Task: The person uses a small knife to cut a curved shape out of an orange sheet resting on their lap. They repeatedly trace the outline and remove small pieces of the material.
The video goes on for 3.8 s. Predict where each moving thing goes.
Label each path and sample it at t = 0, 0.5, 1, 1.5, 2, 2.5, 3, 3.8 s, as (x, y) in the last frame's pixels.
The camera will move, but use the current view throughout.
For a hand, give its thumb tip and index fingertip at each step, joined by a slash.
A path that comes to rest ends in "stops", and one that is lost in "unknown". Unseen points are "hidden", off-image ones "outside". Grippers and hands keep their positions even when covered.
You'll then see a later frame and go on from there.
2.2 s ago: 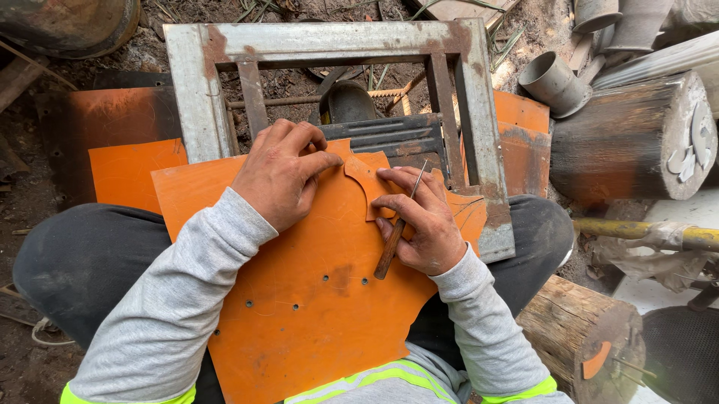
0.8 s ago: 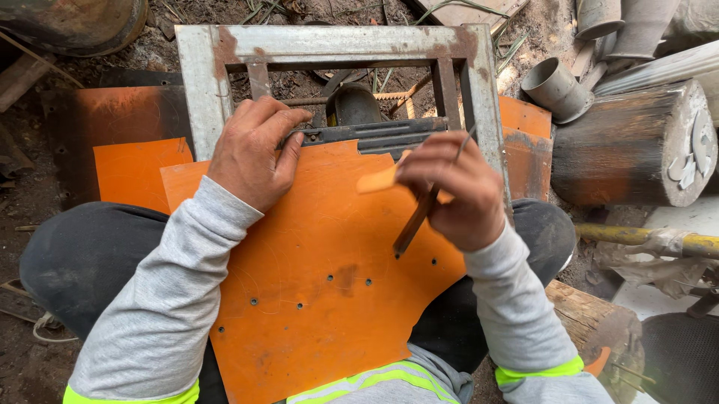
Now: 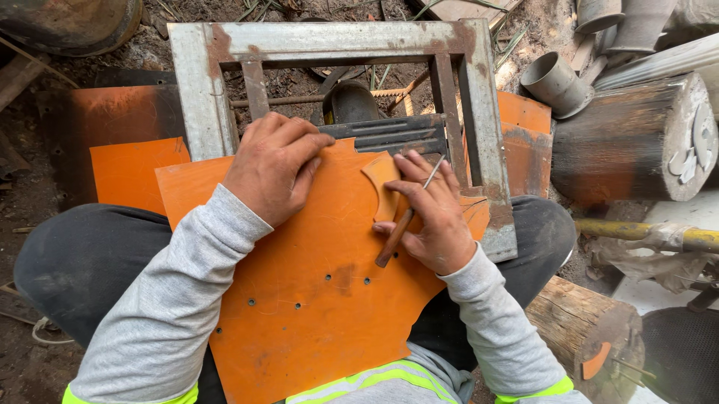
left hand: (314, 159)/(325, 143) (312, 166)/(325, 152) (312, 176)/(332, 165) (312, 178)/(340, 169) (312, 180)/(339, 169) (312, 180)/(339, 169) (310, 179)/(339, 168) (304, 179)/(338, 166)
right hand: (378, 229)/(390, 185) (387, 232)/(378, 196) (387, 231)/(378, 199) (382, 230)/(374, 197) (386, 226)/(379, 196) stops

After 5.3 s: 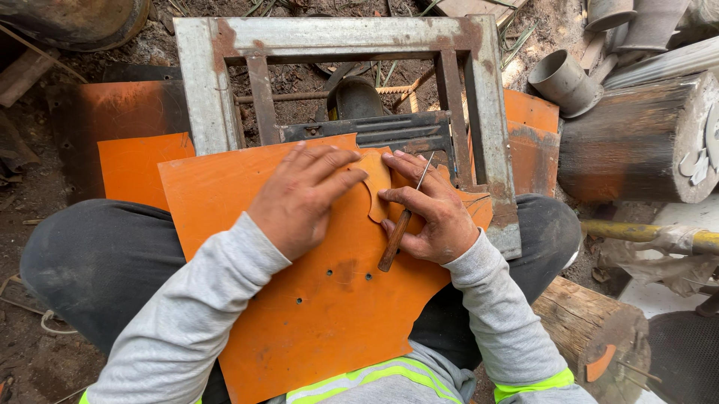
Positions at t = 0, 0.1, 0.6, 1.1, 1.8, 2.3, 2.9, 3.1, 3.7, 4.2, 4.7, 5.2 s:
wooden-handled scribing knife: (403, 220) (404, 220) (518, 199) (471, 200) (421, 226) (470, 180) (445, 143) (445, 144) (437, 155) (438, 176) (444, 228) (435, 265)
left hand: (323, 200)/(358, 171) (330, 207)/(367, 182) (350, 214)/(364, 189) (353, 210)/(367, 195) (346, 207)/(368, 192) (372, 218)/(374, 187) (374, 218)/(374, 190) (375, 218)/(376, 191) stops
right hand: (385, 226)/(381, 197) (385, 226)/(381, 197) (496, 181)/(468, 158) (438, 174)/(427, 167) (387, 224)/(393, 200) (427, 158)/(422, 150) (405, 140)/(396, 145) (406, 142)/(396, 146) (404, 149)/(390, 154) (411, 161)/(396, 161) (419, 204)/(405, 203) (416, 237)/(401, 235)

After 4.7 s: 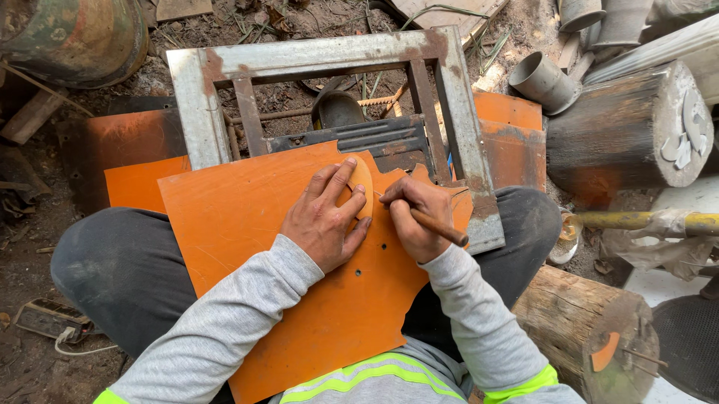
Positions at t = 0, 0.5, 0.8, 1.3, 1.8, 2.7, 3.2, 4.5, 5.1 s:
small curved orange template: (364, 184) (363, 183) (364, 184) (363, 181) (363, 184) (362, 183) (347, 170) (353, 167) (359, 187)
wooden-handled scribing knife: (426, 221) (420, 255) (419, 259) (409, 267) (401, 265) (430, 248) (361, 116) (413, 105) (420, 179)
left hand: (364, 222)/(359, 191) (364, 222)/(358, 193) (364, 222)/(357, 192) (356, 205)/(350, 200) (360, 213)/(351, 198) (347, 209)/(353, 192) (368, 216)/(359, 199) (369, 211)/(361, 199) (361, 214)/(322, 143)
right hand: (401, 200)/(388, 201) (400, 231)/(386, 230) (399, 237)/(385, 235) (386, 245)/(376, 239) (375, 237)/(368, 232) (403, 223)/(394, 225) (342, 140)/(342, 146) (382, 122)/(375, 129) (384, 174)/(378, 170)

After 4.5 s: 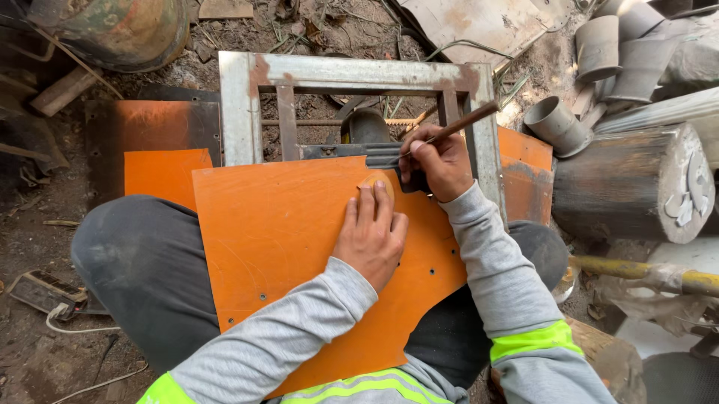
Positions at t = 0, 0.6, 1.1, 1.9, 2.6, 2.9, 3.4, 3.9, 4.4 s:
small curved orange template: (380, 183) (386, 204) (382, 188) (382, 187) (384, 202) (382, 199) (378, 187) (378, 199) (384, 204)
wooden-handled scribing knife: (447, 131) (449, 206) (396, 242) (386, 250) (464, 199) (416, 188) (401, 177) (411, 193) (430, 281)
left hand: (390, 229)/(383, 216) (382, 231)/(357, 157) (367, 227)/(350, 153) (365, 223)/(366, 175) (383, 237)/(367, 173) (383, 244)/(368, 176) (381, 244)/(370, 177) (379, 240)/(371, 182) (378, 224)/(367, 180)
right hand: (415, 143)/(406, 149) (413, 195)/(407, 190) (373, 224)/(370, 208) (374, 233)/(385, 234) (421, 196)/(412, 195) (394, 208)/(392, 209) (380, 202)/(381, 201) (384, 200)/(386, 197) (402, 259)/(400, 253)

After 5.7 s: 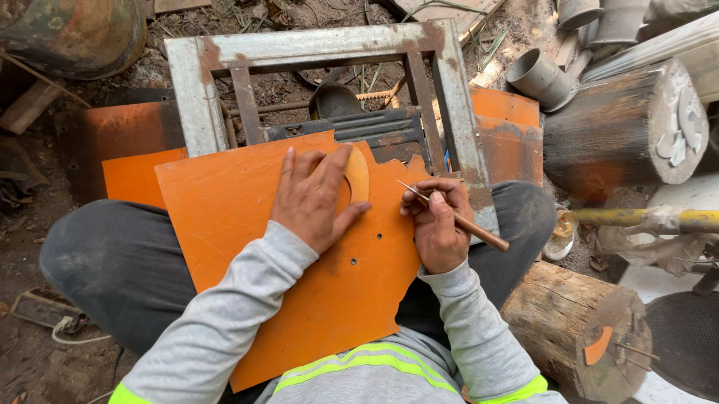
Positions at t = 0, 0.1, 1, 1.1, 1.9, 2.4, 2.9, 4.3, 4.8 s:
large orange sheet with holes: (306, 249) (306, 249) (306, 235) (307, 235) (302, 234) (300, 225) (307, 218) (301, 217) (301, 217)
small curved orange template: (357, 175) (352, 165) (299, 134) (299, 133) (414, 216) (400, 201) stops
wooden-handled scribing knife: (457, 219) (457, 219) (447, 247) (443, 245) (443, 237) (421, 242) (420, 243) (414, 244) (414, 243)
left hand: (355, 200)/(343, 151) (350, 190)/(341, 149) (304, 148)/(296, 109) (305, 145)/(296, 104) (379, 326)/(390, 277) (368, 334)/(381, 283) (347, 198)/(367, 173) stops
right hand: (438, 198)/(426, 190) (435, 195)/(423, 188) (436, 210)/(433, 202) (433, 211)/(431, 202) (415, 215)/(419, 197) (398, 235)/(407, 217) (396, 234)/(405, 214) (391, 234)/(398, 214) (390, 234)/(397, 214)

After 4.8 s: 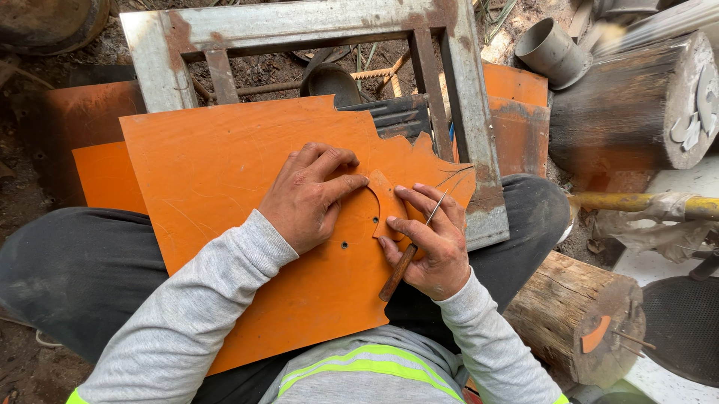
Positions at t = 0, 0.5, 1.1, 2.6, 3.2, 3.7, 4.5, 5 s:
left hand: (337, 198)/(362, 179) (320, 181)/(344, 159) (338, 196)/(364, 173) (330, 195)/(351, 173) (331, 198)/(359, 174) (332, 195)/(362, 172) (345, 218)/(375, 186) (386, 238)/(381, 192)

